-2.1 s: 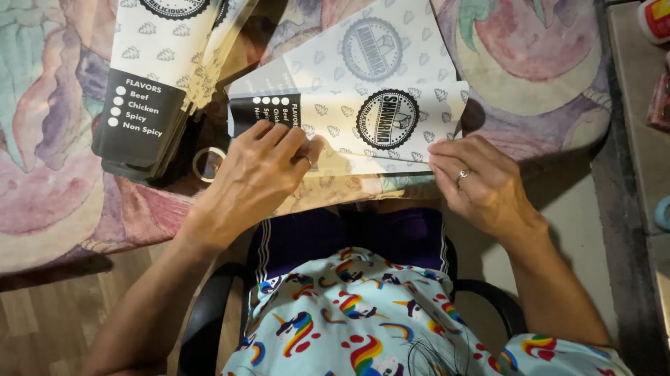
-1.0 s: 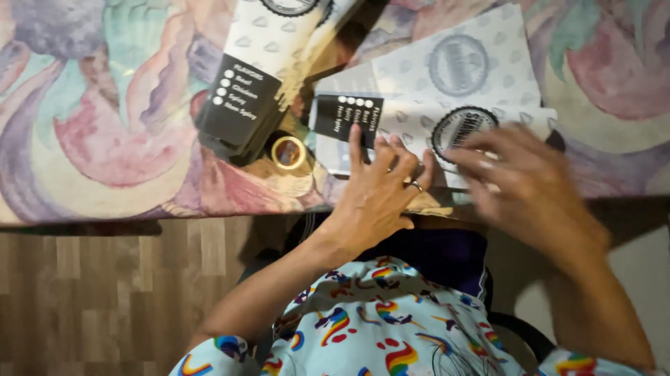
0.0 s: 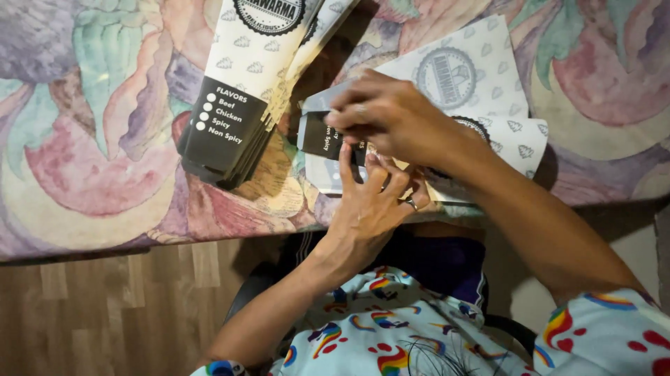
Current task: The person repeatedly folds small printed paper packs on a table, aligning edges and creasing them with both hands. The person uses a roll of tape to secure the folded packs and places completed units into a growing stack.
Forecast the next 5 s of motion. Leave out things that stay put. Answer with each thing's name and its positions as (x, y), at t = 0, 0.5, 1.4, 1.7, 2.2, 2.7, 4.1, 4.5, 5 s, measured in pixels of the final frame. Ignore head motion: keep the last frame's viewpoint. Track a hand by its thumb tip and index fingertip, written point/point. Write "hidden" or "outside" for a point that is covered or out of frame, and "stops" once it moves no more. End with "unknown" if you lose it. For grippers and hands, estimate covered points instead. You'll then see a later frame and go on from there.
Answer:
folded shawarma paper wrapper: (429, 151) (420, 150) (420, 148) (424, 164) (428, 152) (422, 163) (432, 159) (446, 160) (255, 58)
left hand: (398, 206)/(419, 189) (389, 188)/(419, 173) (388, 195)/(421, 176) (393, 203)/(420, 180) (386, 198)/(422, 176) (388, 194)/(418, 174) (390, 182)/(414, 166) (392, 168)/(442, 173) (284, 85)/(224, 21)
right hand: (348, 130)/(327, 122) (468, 127)/(462, 108) (380, 126)/(373, 120) (352, 118)/(335, 130) (492, 152)/(484, 130) (385, 130)/(369, 123) (555, 142)/(564, 128) (556, 142)/(568, 125) (557, 139)/(570, 123)

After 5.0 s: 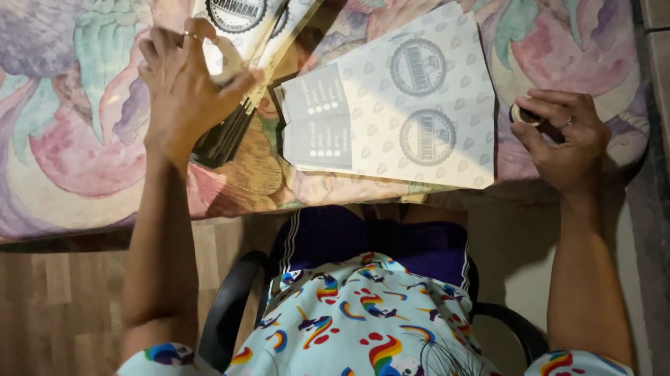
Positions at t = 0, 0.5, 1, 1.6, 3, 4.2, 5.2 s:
folded shawarma paper wrapper: (225, 47) (225, 48) (232, 48) (216, 66) stops
printed shawarma paper wrapper: (389, 110) (389, 110) (389, 110) (389, 110) (376, 110) stops
left hand: (257, 75)/(202, 19) (272, 88)/(172, 6) (271, 87)/(199, 24) (295, 114)/(289, 62) (317, 179)/(297, 118) (310, 167)/(301, 149) (309, 161)/(300, 145)
right hand: (516, 118)/(523, 100) (513, 125)/(540, 82) (500, 116)/(525, 83) (417, 189)/(425, 163) (461, 182)/(481, 140) (404, 171)/(403, 162) (398, 176)/(403, 160)

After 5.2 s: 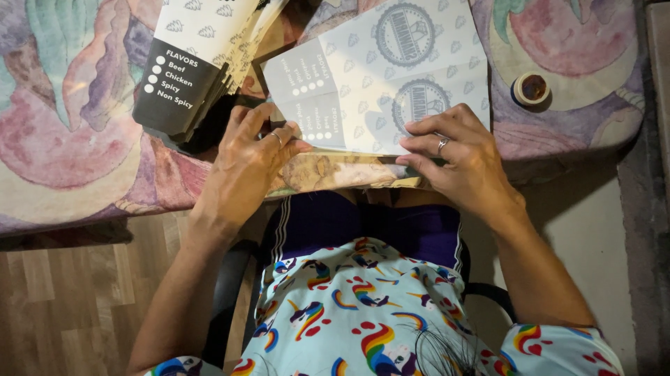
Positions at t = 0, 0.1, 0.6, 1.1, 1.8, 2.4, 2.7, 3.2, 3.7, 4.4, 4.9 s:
left hand: (302, 144)/(292, 127) (304, 143)/(292, 127) (310, 157)/(295, 132) (306, 148)/(293, 127) (294, 144)/(296, 138) (300, 144)/(290, 142) (297, 138)/(285, 142) (295, 130)/(284, 135) (293, 132)/(285, 135) (311, 166)/(327, 141) (374, 212)/(371, 145)
right hand: (397, 158)/(402, 141) (396, 152)/(402, 140) (399, 140)/(406, 141) (392, 153)/(405, 141) (386, 149)/(395, 146) (380, 147)/(378, 149) (380, 142)/(384, 148) (375, 137)/(380, 137) (378, 140)/(379, 134) (386, 143)/(397, 142) (417, 140)/(424, 138)

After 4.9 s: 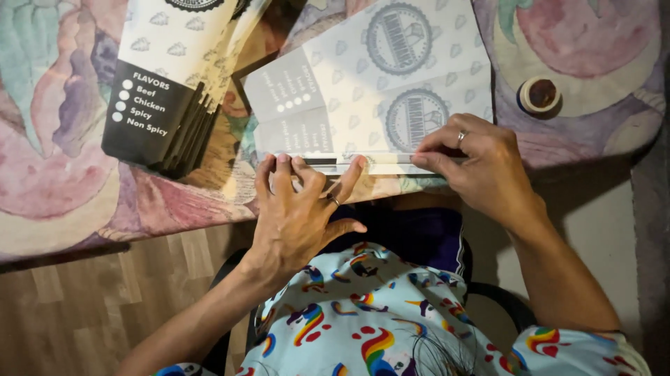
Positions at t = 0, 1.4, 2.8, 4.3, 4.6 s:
small cream tape roll: (539, 95) (539, 95) hidden (316, 162) hidden
left hand: (368, 228)/(362, 162) (349, 219)/(373, 158) (351, 208)/(369, 159) (354, 205)/(329, 156) (372, 177)/(364, 160)
right hand: (412, 155)/(420, 153) (522, 99)/(557, 85) (380, 180)/(385, 158) (347, 187)/(355, 163) (371, 167)/(369, 166)

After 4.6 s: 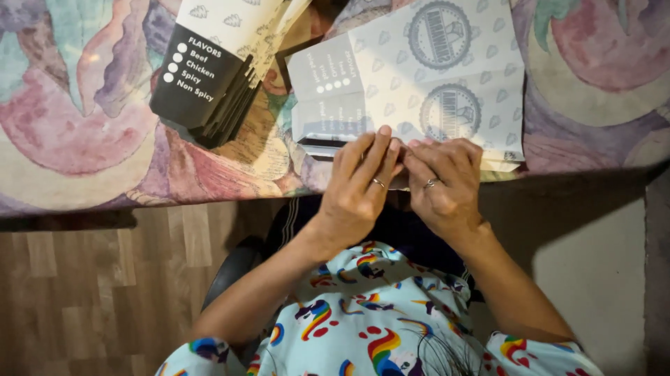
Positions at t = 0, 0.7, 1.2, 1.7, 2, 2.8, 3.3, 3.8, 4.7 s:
printed shawarma paper wrapper: (408, 84) (409, 84) (405, 87) (409, 85) (407, 87) (414, 77) (405, 79) (409, 75) (410, 104)
left hand: (403, 163)/(398, 144) (334, 148)/(336, 132) (283, 154)/(287, 138) (316, 146)/(310, 153) (336, 119)/(336, 118) (375, 175)/(361, 154) (391, 173)/(368, 127) (393, 171)/(368, 125) (366, 145)/(361, 130)
right hand: (401, 154)/(400, 153) (398, 155)/(397, 147) (400, 146)/(401, 148) (394, 149)/(404, 152) (396, 149)/(406, 149) (405, 126)/(415, 153) (414, 59)/(414, 71) outside/(395, 5) (407, 135)/(407, 133)

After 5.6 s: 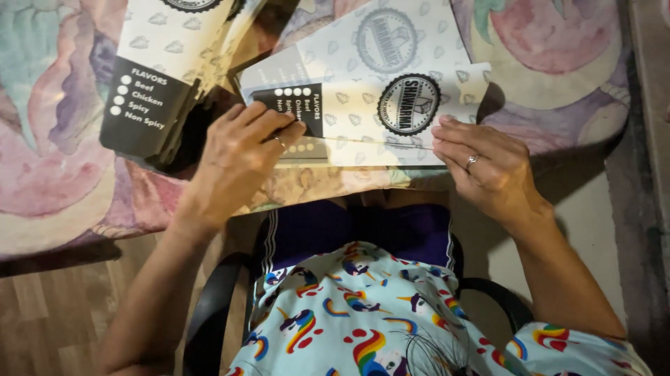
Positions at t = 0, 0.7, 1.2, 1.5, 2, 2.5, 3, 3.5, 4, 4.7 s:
printed shawarma paper wrapper: (366, 108) (368, 109) (368, 111) (367, 111) (369, 112) (370, 112) (371, 110) (375, 108) (361, 114) (365, 125)
small cream tape roll: (219, 158) (219, 158) (219, 158) (219, 158) (219, 158) (219, 158) (224, 150) (229, 143) hidden hidden
left hand: (291, 128)/(294, 132) (285, 134)/(292, 140) (285, 137)/(303, 122) (303, 136)/(314, 123) (322, 140)/(336, 130) (388, 207)/(379, 134) (338, 165)/(358, 134) (342, 173)/(363, 149) (341, 175)/(368, 153) (342, 168)/(372, 139)
right hand: (433, 144)/(433, 149) (437, 148)/(441, 143) (446, 150)/(449, 149) (445, 150)/(444, 151) (450, 147)/(420, 148) (468, 165)/(416, 150) (223, 166)/(227, 174) (239, 165)/(227, 141) (305, 120)/(299, 108) (310, 106)/(293, 91)

